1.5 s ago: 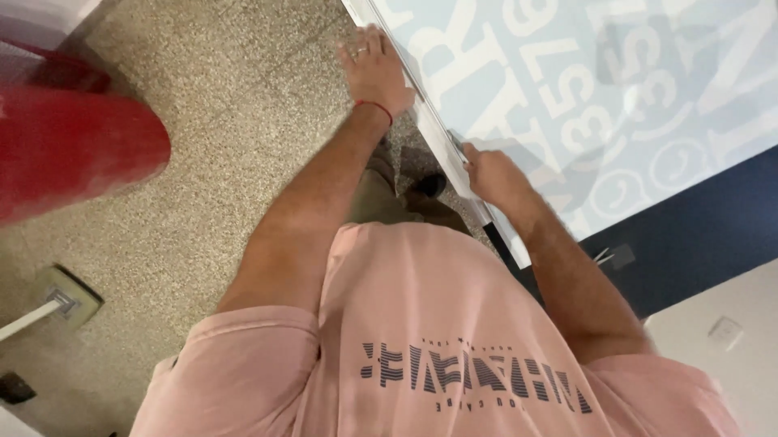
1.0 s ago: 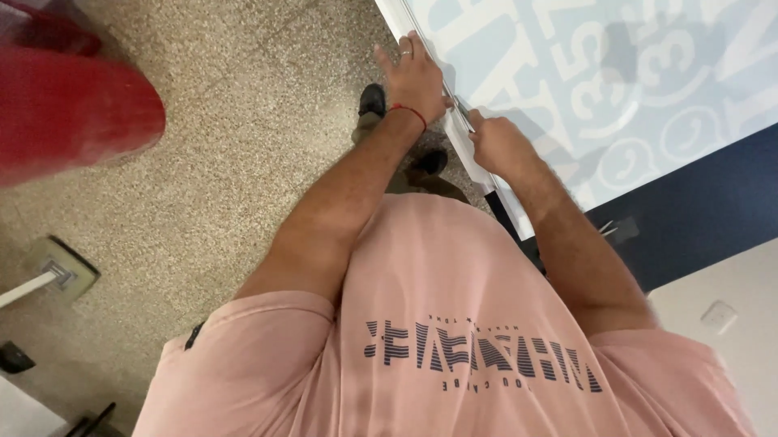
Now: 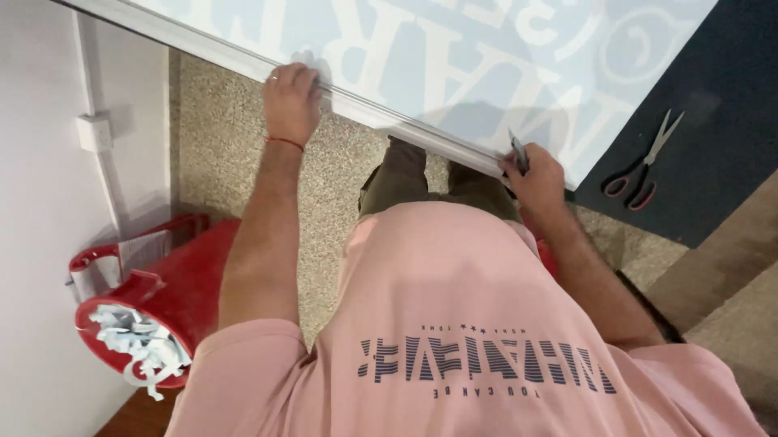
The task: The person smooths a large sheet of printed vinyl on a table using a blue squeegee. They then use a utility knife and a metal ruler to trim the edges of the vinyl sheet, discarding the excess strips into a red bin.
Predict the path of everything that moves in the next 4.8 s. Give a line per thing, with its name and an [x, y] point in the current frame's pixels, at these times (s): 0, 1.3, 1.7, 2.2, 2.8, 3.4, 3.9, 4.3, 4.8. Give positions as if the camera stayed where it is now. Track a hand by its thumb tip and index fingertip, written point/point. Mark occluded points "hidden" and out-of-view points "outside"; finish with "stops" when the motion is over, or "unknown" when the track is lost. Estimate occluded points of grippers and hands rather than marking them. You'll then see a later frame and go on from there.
long metal ruler: [286, 79] [384, 123] [383, 123] [383, 123] [384, 122] [375, 122] [373, 119] stops
grey utility knife: [519, 154] [644, 217] [643, 218] [646, 217] [639, 216] [477, 148] [480, 151] [562, 183] [628, 203]
left hand: [317, 90]/[316, 84] [434, 130]/[433, 134] [436, 130]/[434, 134] [438, 128]/[435, 134] [438, 134]/[426, 134] [471, 167]/[428, 132] [469, 165]/[426, 134] [468, 164]/[421, 132] [467, 164]/[414, 129]
right hand: [500, 166]/[512, 165] [620, 210]/[628, 215] [620, 213]/[630, 217] [621, 212]/[629, 212] [620, 215]/[641, 205] [487, 157]/[481, 143] [496, 161]/[483, 151] [580, 198]/[567, 185] [622, 223]/[641, 203]

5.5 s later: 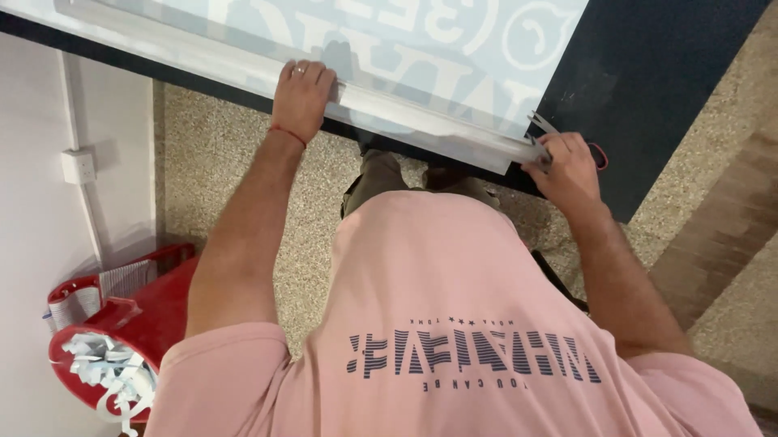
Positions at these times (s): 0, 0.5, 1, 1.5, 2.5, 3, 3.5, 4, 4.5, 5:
long metal ruler: [298, 83] [333, 51] stops
grey utility knife: [542, 152] [536, 148] [523, 189] [521, 192] [557, 165] [586, 140] [591, 156] stops
long white vinyl strip: hidden [311, 113] [311, 113] [321, 116] [328, 116] [317, 113] [328, 137] [299, 142] [220, 135] [84, 187]
left hand: [320, 92]/[329, 80] [442, 146]/[445, 139] [470, 168]/[472, 156] [482, 164]/[476, 162] [495, 173]/[491, 166] [440, 148]/[439, 148] [271, 236]/[273, 233] [192, 231]/[196, 228] [174, 168]/[202, 171] outside
right hand: [527, 165]/[541, 146] [534, 162]/[551, 149] [530, 204]/[531, 190] [528, 205]/[529, 190] [557, 178]/[565, 161] [566, 158]/[581, 143] [391, 154]/[384, 122] [378, 133]/[386, 132] [184, 244]/[188, 238] [161, 175]/[152, 172]

